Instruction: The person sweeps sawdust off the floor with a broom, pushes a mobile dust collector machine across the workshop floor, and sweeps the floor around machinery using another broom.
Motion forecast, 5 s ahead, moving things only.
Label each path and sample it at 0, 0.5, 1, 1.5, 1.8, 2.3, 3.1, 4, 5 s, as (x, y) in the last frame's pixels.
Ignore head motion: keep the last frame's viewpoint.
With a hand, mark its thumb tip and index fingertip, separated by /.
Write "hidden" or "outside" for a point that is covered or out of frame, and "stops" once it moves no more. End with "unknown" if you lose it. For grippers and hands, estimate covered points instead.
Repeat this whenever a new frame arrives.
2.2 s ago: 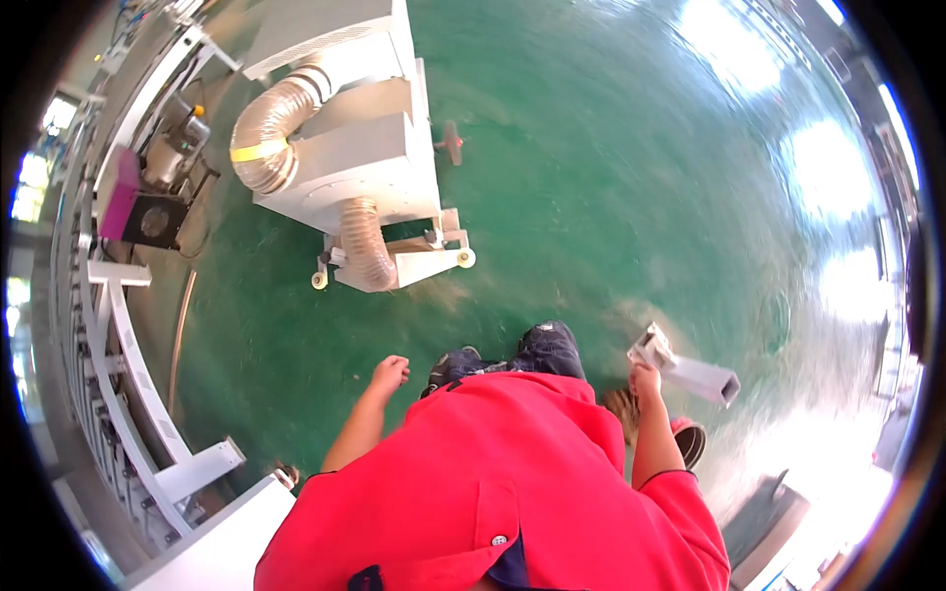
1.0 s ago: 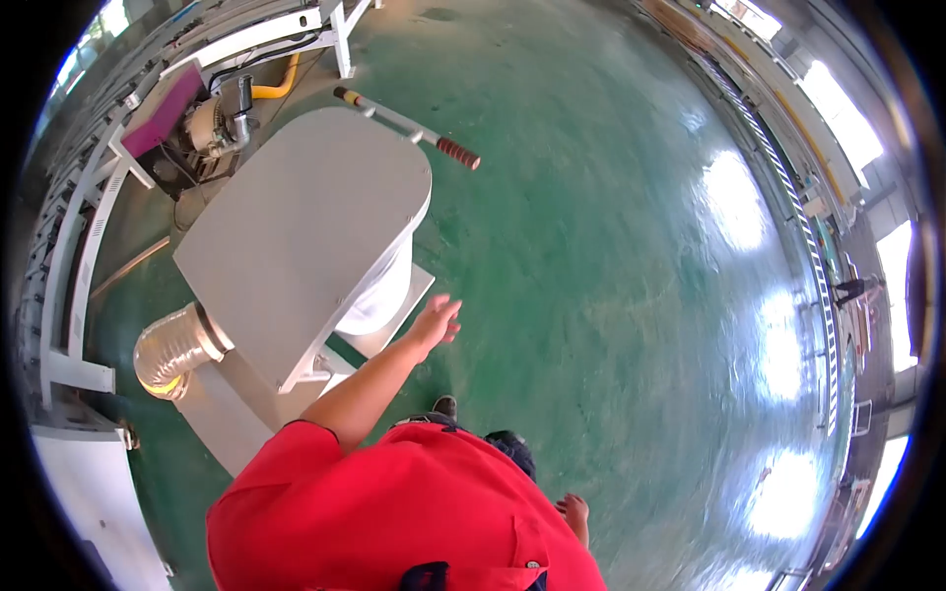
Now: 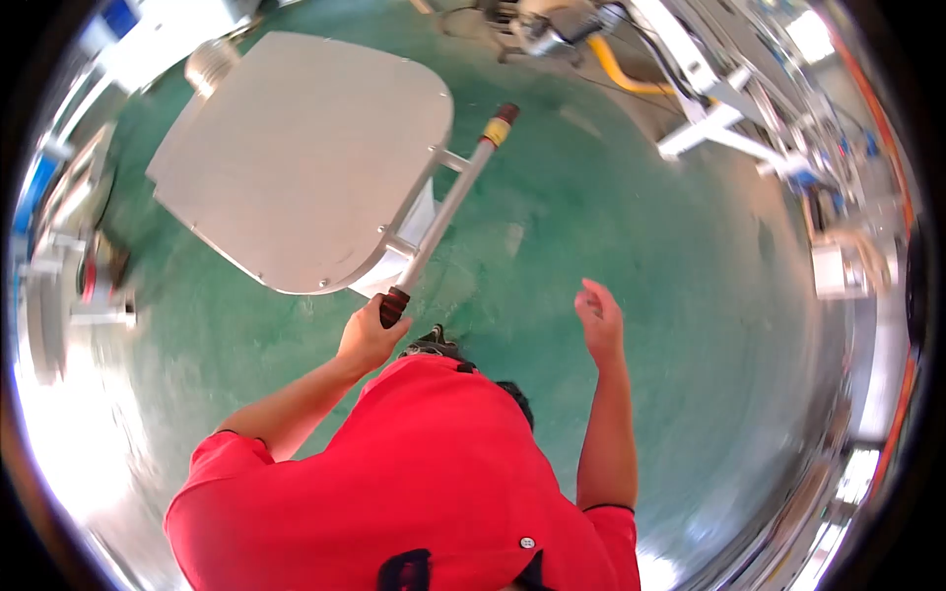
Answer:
grey mobile dust collector: (307, 170) (317, 143) (305, 117) (229, 94) (201, 100) (167, 86) (126, 110) (130, 119) (212, 178)
left hand: (409, 322)/(391, 312) (394, 299)/(387, 305) (375, 274)/(368, 276) (263, 219)/(257, 220) (207, 194)/(204, 196) (161, 148)/(159, 152) (119, 156)/(121, 157) (123, 173)/(124, 173) (282, 248)/(279, 251)
right hand: (584, 302)/(591, 283) (491, 137)/(488, 128) (466, 115)/(466, 106) (361, 74)/(359, 69) (294, 67)/(297, 59) (233, 47)/(236, 42) (175, 65)/(178, 60) (181, 75)/(184, 70) (366, 86)/(369, 81)

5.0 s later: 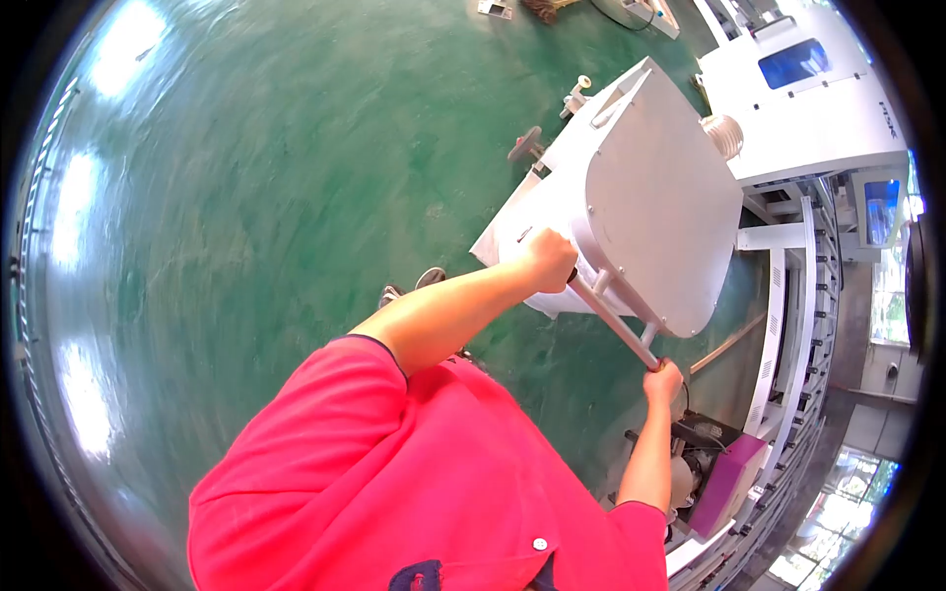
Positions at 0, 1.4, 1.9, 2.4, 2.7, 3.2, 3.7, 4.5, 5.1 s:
grey mobile dust collector: (636, 207) (391, 576) outside (237, 570) (216, 565) (258, 584) outside outside outside
left hand: (550, 275)/(547, 270) outside (257, 585)/(255, 584) (184, 536)/(185, 534) (165, 522)/(165, 521) (201, 579)/(200, 577) outside outside outside
right hand: (656, 365)/(659, 367) outside outside outside outside outside outside outside outside

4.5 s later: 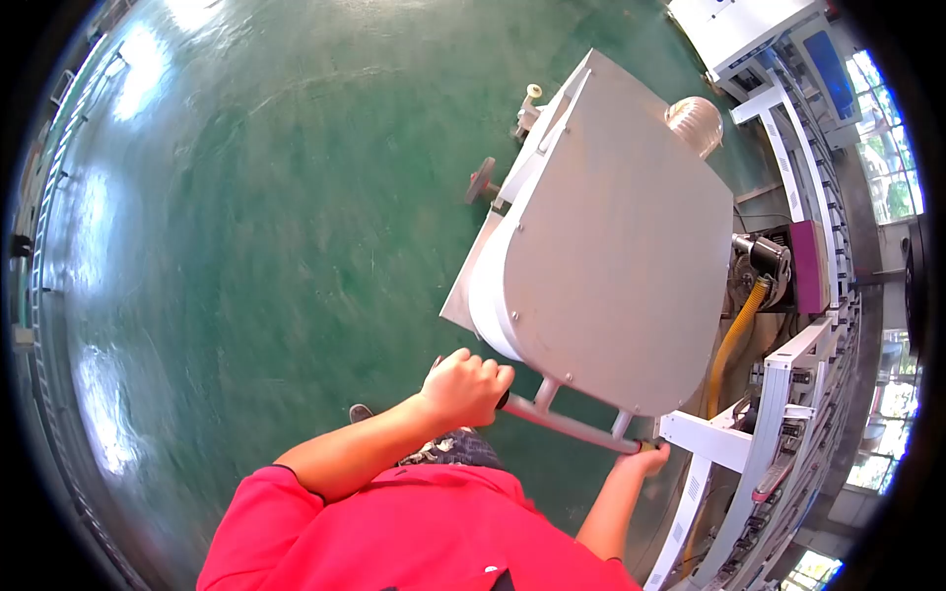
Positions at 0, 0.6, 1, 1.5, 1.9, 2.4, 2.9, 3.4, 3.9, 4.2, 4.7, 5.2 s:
grey mobile dust collector: (609, 244) (585, 253) (593, 285) (602, 308) (593, 296) (608, 316) (609, 312) (616, 330) (644, 346) (655, 369) (697, 382) (717, 379)
left hand: (485, 394)/(489, 385) (521, 405)/(519, 399) (524, 419)/(522, 413) (539, 433)/(538, 425) (550, 435)/(549, 429) (552, 449)/(551, 444) (559, 447)/(556, 440) (562, 445)/(562, 438) (571, 423)/(569, 417) (568, 404)/(565, 397) (584, 410)/(581, 402) (605, 427)/(598, 417)
right hand: (666, 440)/(659, 436) (669, 420)/(667, 414) (669, 422)/(662, 417) (676, 413)/(666, 417) (684, 407)/(674, 412) (688, 416)/(675, 416) (686, 410)/(673, 411) (674, 417)/(688, 411) (679, 394)/(683, 391) (672, 402)/(675, 399) (685, 428)/(685, 425) (705, 431)/(703, 429)

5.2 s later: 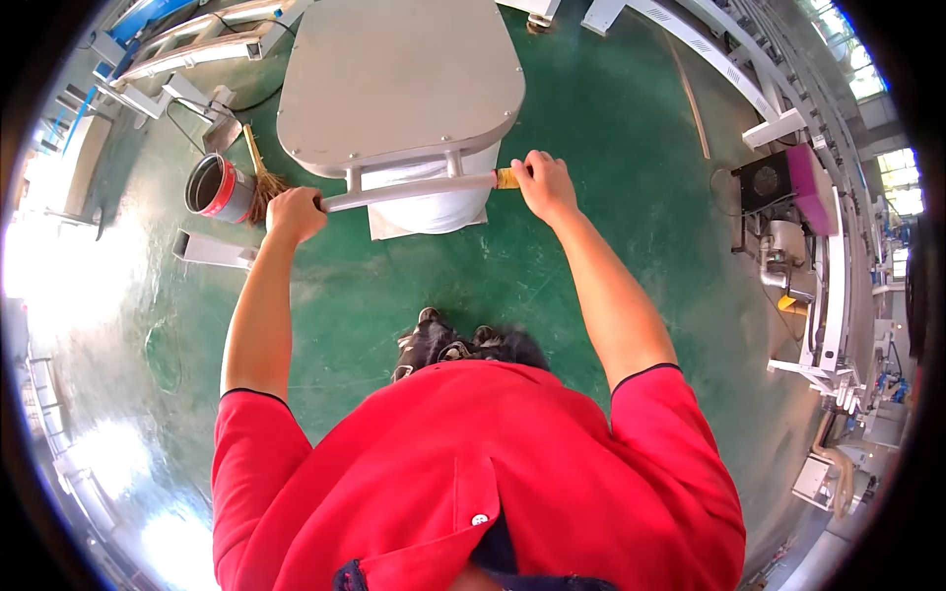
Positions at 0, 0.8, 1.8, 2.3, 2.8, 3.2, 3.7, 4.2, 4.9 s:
grey mobile dust collector: (404, 96) (390, 64) (421, 135) (396, 205) (378, 190) (395, 197) (406, 169) (395, 127) (342, 290)
left hand: (319, 205)/(318, 203) (298, 204)/(294, 203) (318, 300)/(316, 295) (317, 337)/(307, 340) (311, 330)/(293, 315) (339, 314)/(322, 298) (334, 295)/(333, 291) (307, 297)/(307, 293) (310, 415)/(309, 408)
right hand: (515, 162)/(529, 167) (546, 146)/(559, 157) (574, 209)/(564, 208) (500, 221)/(505, 221) (499, 229)/(491, 230) (504, 243)/(490, 244) (520, 235)/(507, 244) (476, 265)/(481, 253) (479, 402)/(480, 392)

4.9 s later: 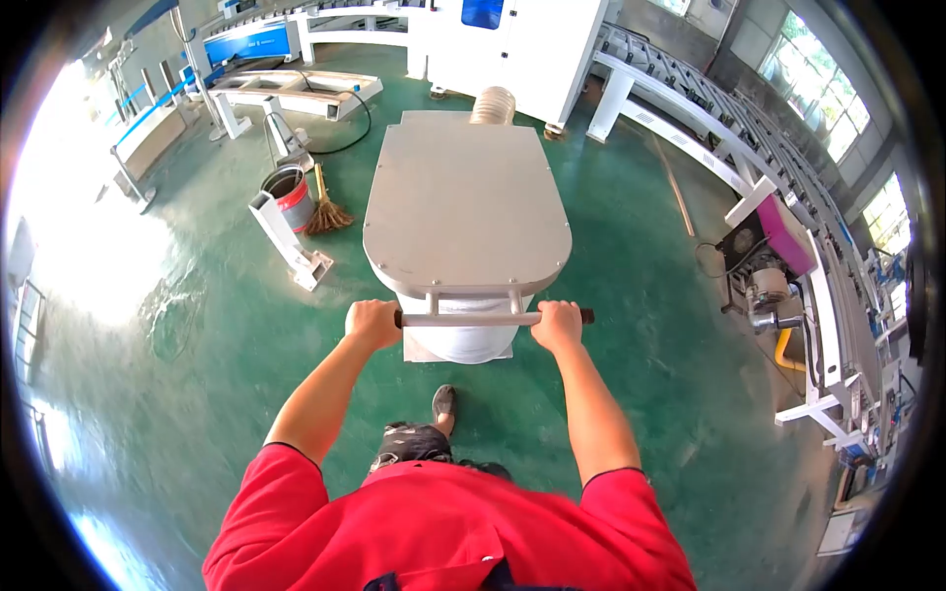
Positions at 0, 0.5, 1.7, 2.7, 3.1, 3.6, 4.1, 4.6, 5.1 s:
grey mobile dust collector: (466, 214) (405, 342) (213, 502) (236, 382) (286, 385) (433, 481) (622, 524) (738, 516) (795, 513)
left hand: (394, 324)/(393, 321) (327, 464)/(328, 453) (157, 445)/(158, 441) (204, 284)/(205, 281) (251, 296)/(259, 298) (316, 385)/(325, 389) (494, 467)/(505, 468) (668, 499)/(677, 497) (754, 515)/(758, 510)
right hand: (542, 322)/(542, 316) (488, 490)/(490, 488) (199, 559)/(204, 560) (160, 381)/(161, 388) (192, 407)/(194, 411) (277, 529)/(279, 528) outside outside outside

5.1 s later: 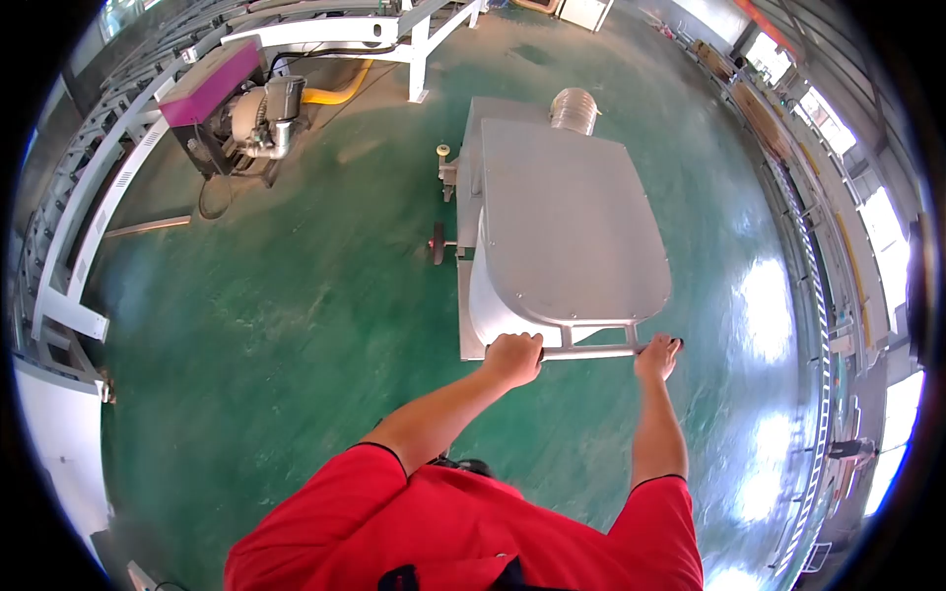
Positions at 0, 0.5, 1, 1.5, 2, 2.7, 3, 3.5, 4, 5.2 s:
grey mobile dust collector: (562, 226) (552, 110) (542, 56) (521, 23) (509, 5) outside outside stops
left hand: (535, 364)/(529, 351) (539, 184)/(534, 176) (526, 92)/(523, 87) (506, 47)/(504, 45) (494, 23)/(493, 21) (490, 1)/(490, 2) outside stops
right hand: (644, 356)/(659, 338) (622, 206)/(638, 193) (595, 115)/(605, 108) (570, 65)/(572, 59) (551, 37)/(553, 34) (539, 17)/(538, 14) (531, 10)/(530, 7) stops

